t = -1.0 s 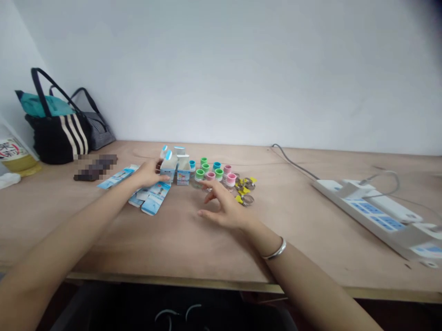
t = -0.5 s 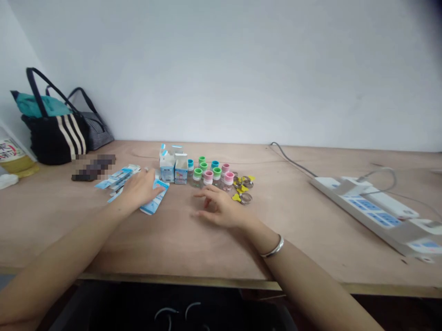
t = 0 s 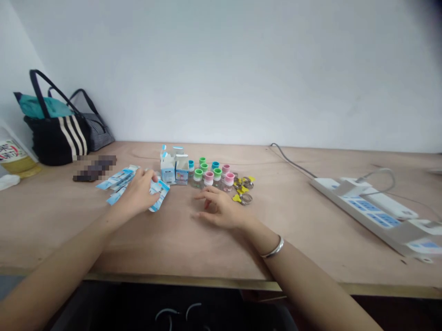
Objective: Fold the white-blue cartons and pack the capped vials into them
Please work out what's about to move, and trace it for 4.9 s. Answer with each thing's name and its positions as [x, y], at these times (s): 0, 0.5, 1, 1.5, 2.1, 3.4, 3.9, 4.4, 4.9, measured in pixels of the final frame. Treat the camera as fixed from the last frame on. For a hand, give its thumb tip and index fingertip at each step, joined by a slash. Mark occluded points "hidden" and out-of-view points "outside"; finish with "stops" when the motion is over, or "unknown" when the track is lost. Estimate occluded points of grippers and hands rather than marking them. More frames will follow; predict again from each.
white-blue carton: [157, 195] [167, 196] [196, 200] [197, 207] [200, 205] [188, 198] [180, 182] [180, 175] [180, 175]
white-blue carton: hidden hidden [130, 188] [130, 188] [130, 188] [130, 188] [130, 188] [138, 183] [199, 213]
left hand: [156, 191]/[156, 182] [153, 181]/[155, 172] [180, 188]/[180, 187] [185, 196]/[185, 192] [185, 207]/[188, 200] [179, 214]/[184, 191] [178, 197]/[172, 193] [140, 188]/[136, 180] [176, 220]/[192, 210]
right hand: [199, 215]/[195, 201] [197, 219]/[193, 193] [201, 213]/[198, 187] [203, 228]/[193, 192] [198, 218]/[195, 194] [205, 217]/[201, 187] [203, 220]/[200, 203] [203, 220]/[199, 204] [230, 171]/[210, 176]

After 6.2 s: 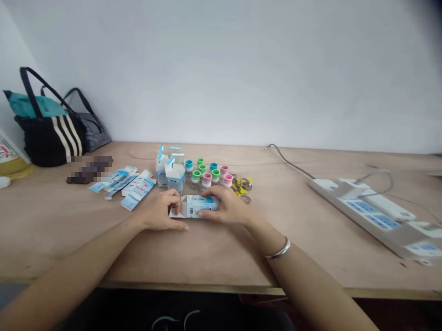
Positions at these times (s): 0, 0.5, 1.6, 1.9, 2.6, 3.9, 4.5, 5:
white-blue carton: [195, 206] [196, 206] [195, 209] [158, 190] [163, 180] stops
white-blue carton: [139, 190] [139, 190] [139, 190] hidden hidden [206, 210] [195, 214] [196, 212]
left hand: [184, 221]/[177, 212] [178, 210]/[180, 203] [190, 222]/[194, 195] [150, 205]/[157, 189] [165, 192]/[158, 185] [191, 216]/[204, 204] [186, 219]/[185, 189] [184, 222]/[189, 196]
right hand: [201, 212]/[202, 196] [198, 220]/[199, 201] [196, 223]/[191, 197] [198, 221]/[195, 191] [197, 225]/[192, 206] [211, 198]/[206, 187] [203, 225]/[198, 198] [203, 224]/[197, 205]

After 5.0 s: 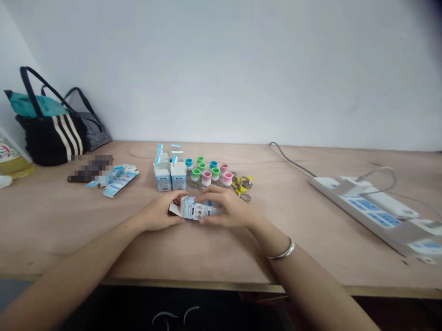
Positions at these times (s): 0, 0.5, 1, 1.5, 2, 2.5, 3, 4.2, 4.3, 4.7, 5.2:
white-blue carton: [195, 210] [197, 211] [197, 210] [200, 205] [199, 207] [170, 207] [149, 170] stops
white-blue carton: [104, 179] [104, 179] [104, 179] [104, 179] [104, 179] [104, 179] [104, 179] [197, 203] [197, 204] [190, 201] [193, 198]
white-blue carton: [120, 182] [120, 182] [120, 182] [120, 182] [120, 182] [120, 182] [120, 182] [203, 224] [198, 227] stops
left hand: [184, 220]/[189, 195] [186, 216]/[186, 211] [184, 212]/[183, 211] [178, 213]/[182, 195] [189, 201]/[188, 197] [156, 218]/[165, 203] [152, 183]/[151, 173] [183, 224]/[197, 208] [184, 234]/[196, 202] [185, 206]/[187, 193] [179, 184]/[180, 190]
right hand: [203, 222]/[196, 203] [197, 223]/[205, 202] [194, 220]/[203, 202] [203, 215]/[203, 201] [199, 217]/[200, 203] [196, 225]/[197, 193] [196, 225]/[192, 194] [212, 189]/[211, 184] [202, 213]/[201, 194] [198, 208]/[198, 190] [199, 208]/[196, 178]

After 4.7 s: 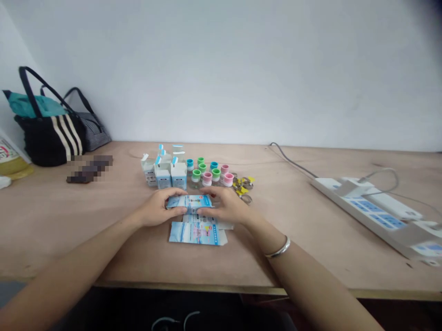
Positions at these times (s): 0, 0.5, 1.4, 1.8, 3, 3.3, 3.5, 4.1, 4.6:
white-blue carton: [191, 202] [194, 199] [198, 200] [198, 203] [155, 192] [143, 182] [148, 175] stops
white-blue carton: [198, 231] [198, 231] [198, 231] [198, 231] [198, 231] [198, 231] [198, 229] [197, 205] [198, 212]
left hand: [185, 208]/[187, 194] [180, 185]/[180, 191] [184, 201]/[182, 187] [183, 198]/[181, 194] [146, 207]/[154, 187] [143, 195]/[145, 181] [149, 190]/[146, 176] [192, 214]/[195, 197] [185, 224]/[188, 198]
right hand: [199, 210]/[199, 191] [200, 210]/[197, 179] [198, 214]/[198, 189] [198, 216]/[196, 192] [201, 203]/[202, 181] [196, 218]/[197, 201] [199, 231]/[198, 204] [203, 218]/[199, 198] [202, 230]/[197, 198]

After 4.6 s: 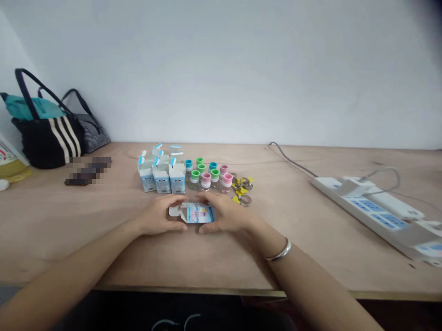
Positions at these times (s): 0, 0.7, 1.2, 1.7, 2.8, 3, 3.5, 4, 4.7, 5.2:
white-blue carton: [178, 178] [178, 178] [178, 178] [178, 178] [178, 178] [178, 178] [181, 180] [184, 196] [194, 199] [195, 201]
white-blue carton: [198, 213] [200, 210] [199, 209] [200, 210] [152, 185] [144, 181] stops
left hand: [184, 226]/[187, 199] [187, 211]/[187, 202] [181, 201]/[182, 196] [188, 208]/[191, 197] unknown
right hand: [202, 231]/[196, 199] [197, 217]/[193, 202] [202, 220]/[200, 206] [201, 221]/[196, 206] [201, 223]/[199, 209] [201, 223]/[199, 208] [201, 222]/[200, 209] [204, 202]/[205, 194] [201, 197]/[196, 189] [205, 194]/[203, 188]

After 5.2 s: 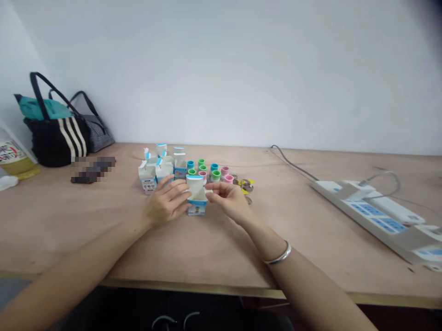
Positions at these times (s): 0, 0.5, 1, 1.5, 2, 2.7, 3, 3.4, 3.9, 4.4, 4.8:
green-capped vial: [215, 177] [215, 177] [218, 169] [199, 194] [197, 198] stops
metal ring clamp with yellow tab: [247, 200] [247, 200] [247, 200] [247, 200] [240, 201] [239, 197] [223, 179] [201, 188] [204, 191] [207, 190] [204, 195]
left hand: [188, 204]/[191, 195] [189, 201]/[190, 198] [191, 202]/[193, 194] [192, 203]/[193, 185] [192, 203]/[195, 195] stops
right hand: [206, 193]/[205, 188] [220, 179]/[217, 174] [226, 171]/[225, 169] [198, 193]/[197, 185] [235, 193]/[240, 194] [245, 199]/[243, 198] [225, 183]/[227, 189] [204, 193]/[205, 195] [203, 191]/[205, 185] [207, 190]/[205, 182] [204, 190]/[201, 187]

